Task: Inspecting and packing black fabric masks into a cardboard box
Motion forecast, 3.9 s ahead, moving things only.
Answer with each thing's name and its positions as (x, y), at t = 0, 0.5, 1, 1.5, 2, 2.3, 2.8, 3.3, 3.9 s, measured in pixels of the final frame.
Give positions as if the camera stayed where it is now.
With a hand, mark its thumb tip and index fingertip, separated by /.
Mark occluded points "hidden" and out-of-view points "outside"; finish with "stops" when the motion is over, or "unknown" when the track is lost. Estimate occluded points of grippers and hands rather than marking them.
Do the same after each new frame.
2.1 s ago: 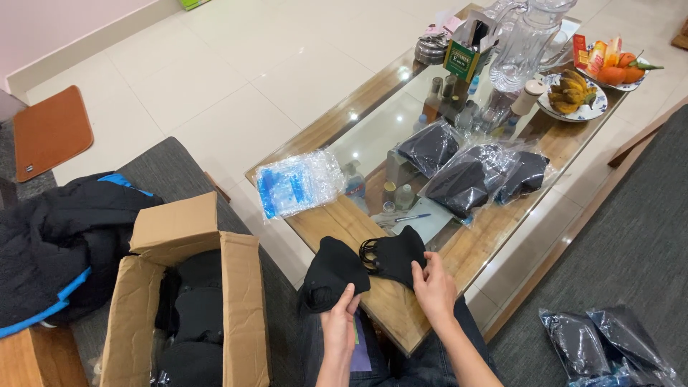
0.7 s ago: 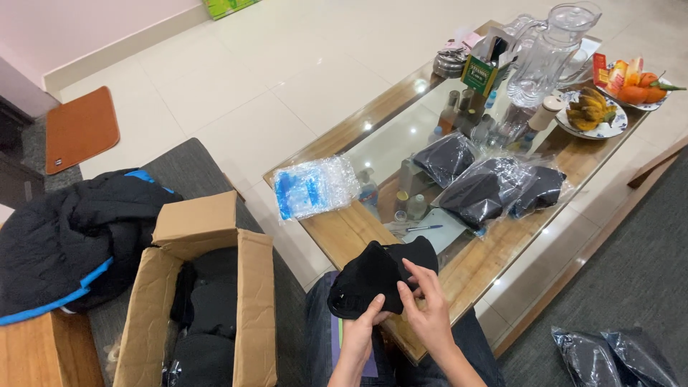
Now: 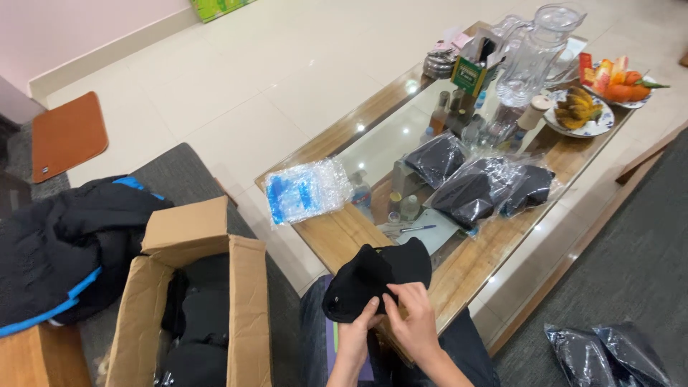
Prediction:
stack of black fabric masks: (356, 286) (353, 286) (334, 285) (342, 284) (354, 284) (360, 284) (359, 287) (361, 289) (355, 289)
black fabric mask: (371, 272) (369, 273) (399, 263) (401, 264) (404, 264) (411, 257) stops
left hand: (376, 300)/(369, 288) (371, 302)/(362, 289) (348, 295)/(328, 285) (361, 296)/(345, 284) (369, 297)/(363, 285) (375, 299)/(366, 284) stops
right hand: (386, 296)/(386, 289) (394, 291)/(393, 288) (418, 271)/(421, 271) (419, 275)/(426, 264) (418, 274)/(423, 265) (394, 283)/(398, 260) (386, 292)/(392, 265) (394, 289)/(395, 265) (388, 297)/(387, 288)

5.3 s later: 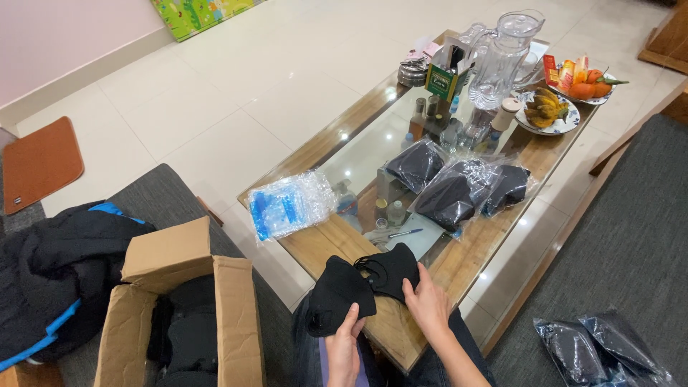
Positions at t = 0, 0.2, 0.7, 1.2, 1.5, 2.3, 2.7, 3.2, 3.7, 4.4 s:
stack of black fabric masks: (340, 296) (343, 295) (359, 296) (364, 304) (357, 300) (354, 291) (319, 282) (316, 278) (338, 282) (358, 293)
black fabric mask: hidden hidden hidden hidden hidden (369, 275) (370, 269) (384, 266) (391, 268) (399, 257)
left hand: (357, 308)/(338, 294) (359, 308)/(340, 292) (376, 311)/(361, 293) (382, 325)/(377, 309) (380, 315)/(372, 299) (380, 308)/(374, 292) (337, 300)/(332, 292) (330, 295)/(319, 282) (357, 300)/(344, 287) (375, 314)/(364, 297)
right hand: (407, 281)/(420, 263) (407, 281)/(419, 262) (407, 277)/(413, 259) (384, 308)/(389, 279) (385, 305)/(394, 271) (385, 297)/(386, 287) (385, 284)/(392, 291) (402, 280)/(406, 288) (404, 282)/(418, 268) (384, 298)/(388, 272)

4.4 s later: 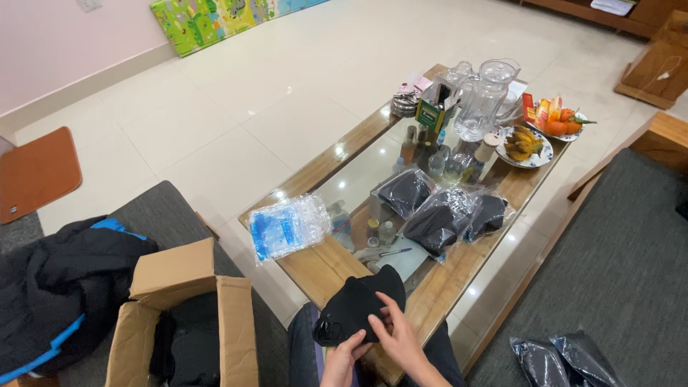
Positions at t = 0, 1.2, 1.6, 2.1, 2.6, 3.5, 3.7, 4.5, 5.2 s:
stack of black fabric masks: (348, 313) (343, 303) (324, 311) (324, 309) (337, 311) (345, 301) (344, 300) (339, 303) (305, 303)
black fabric mask: hidden (357, 289) (348, 301) (377, 289) (380, 289) (387, 275) (387, 275) (387, 275) hidden
black fabric mask: hidden hidden hidden hidden hidden hidden hidden (355, 290) (372, 287)
left hand: (363, 333)/(354, 316) (365, 317)/(353, 304) (346, 330)/(343, 326) (341, 321)/(325, 309) (351, 324)/(343, 313) (354, 317)/(346, 304) (355, 316)/(349, 305) (353, 314)/(349, 301) (318, 314)/(316, 313)
right hand: (371, 318)/(376, 294) (371, 312)/(372, 306) (374, 311)/(370, 309) (392, 302)/(400, 294) (391, 303)/(404, 285) (381, 289)/(374, 280) (380, 291)/(374, 279) (367, 309)/(364, 303) (389, 297)/(390, 299)

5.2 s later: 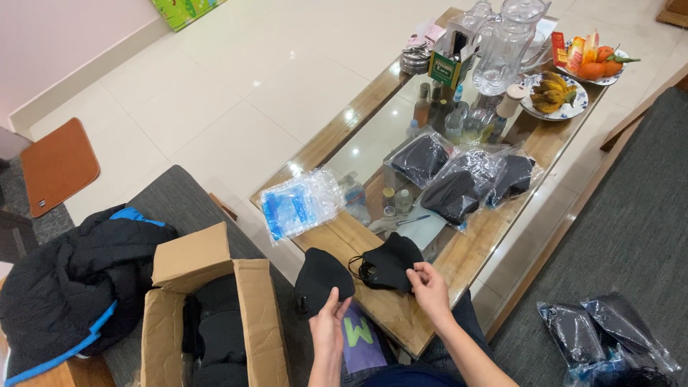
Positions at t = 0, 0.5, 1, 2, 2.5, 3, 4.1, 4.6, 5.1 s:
stack of black fabric masks: (324, 281) (342, 280) (352, 282) (370, 286) (363, 285) (362, 285) (342, 284) (354, 282) (366, 284)
black fabric mask: (390, 262) (396, 264) (398, 264) (408, 253) (408, 253) (408, 253) hidden hidden hidden
black fabric mask: hidden hidden hidden hidden (378, 273) (378, 271) (396, 266) (399, 264) (410, 255)
left hand: (337, 291)/(335, 290) (356, 293)/(345, 281) (364, 293)/(345, 281) (385, 303)/(371, 288) (379, 299)/(368, 285) (378, 299)/(370, 286) (356, 296)/(345, 286) (369, 297)/(356, 284) (378, 297)/(368, 282)
right hand: (409, 270)/(410, 272) (419, 272)/(422, 259) (417, 273)/(419, 258) (390, 278)/(390, 252) (388, 282)/(387, 277) (390, 287)/(388, 278) (418, 275)/(425, 264) (416, 274)/(420, 262) (388, 285)/(391, 260)

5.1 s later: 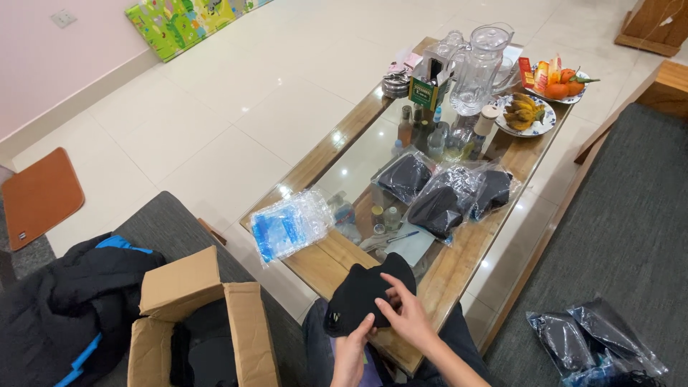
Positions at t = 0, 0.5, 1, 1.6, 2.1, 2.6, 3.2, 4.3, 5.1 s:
stack of black fabric masks: (357, 301) (355, 304) (356, 305) (358, 304) (363, 304) (350, 304) (320, 304) (357, 299) (353, 304)
black fabric mask: hidden hidden hidden hidden hidden (363, 286) (380, 280) (397, 271) (397, 271)
left hand: (370, 314)/(360, 299) (370, 318)/(356, 302) (370, 316)/(360, 303) (374, 317)/(360, 302) (378, 320)/(369, 307) (370, 315)/(360, 303) (333, 315)/(326, 309) (375, 315)/(362, 300) (370, 315)/(358, 302)
right hand: (379, 300)/(381, 275) (379, 302)/(378, 277) (379, 304)/(381, 301) (378, 301)/(378, 278) (381, 293)/(384, 285) (379, 304)/(375, 297) (403, 285)/(404, 286) (384, 299)/(381, 278) (381, 302)/(378, 291)

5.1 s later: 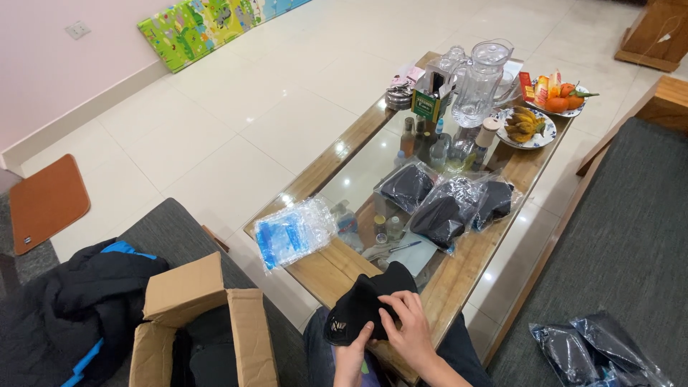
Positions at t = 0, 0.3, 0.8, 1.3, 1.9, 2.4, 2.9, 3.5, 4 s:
stack of black fabric masks: (355, 312) (354, 310) (337, 306) (324, 309) (341, 309) (350, 307) (359, 307) (360, 309) (354, 309)
black fabric mask: hidden (368, 296) (364, 317) (385, 287) (388, 287) (398, 280) stops
left hand: (371, 324)/(359, 311) (371, 320)/(363, 308) (352, 320)/(345, 313) (339, 319)/(325, 311) (354, 323)/(339, 311) (363, 320)/(346, 312) (373, 321)/(363, 309) (375, 323)/(360, 309) (374, 323)/(365, 313)
right hand: (382, 310)/(379, 299) (381, 314)/(378, 307) (380, 313)/(374, 311) (402, 298)/(405, 300) (408, 299)/(415, 287) (401, 292)/(401, 285) (382, 312)/(382, 286) (384, 308)/(381, 296) (381, 311)/(381, 306)

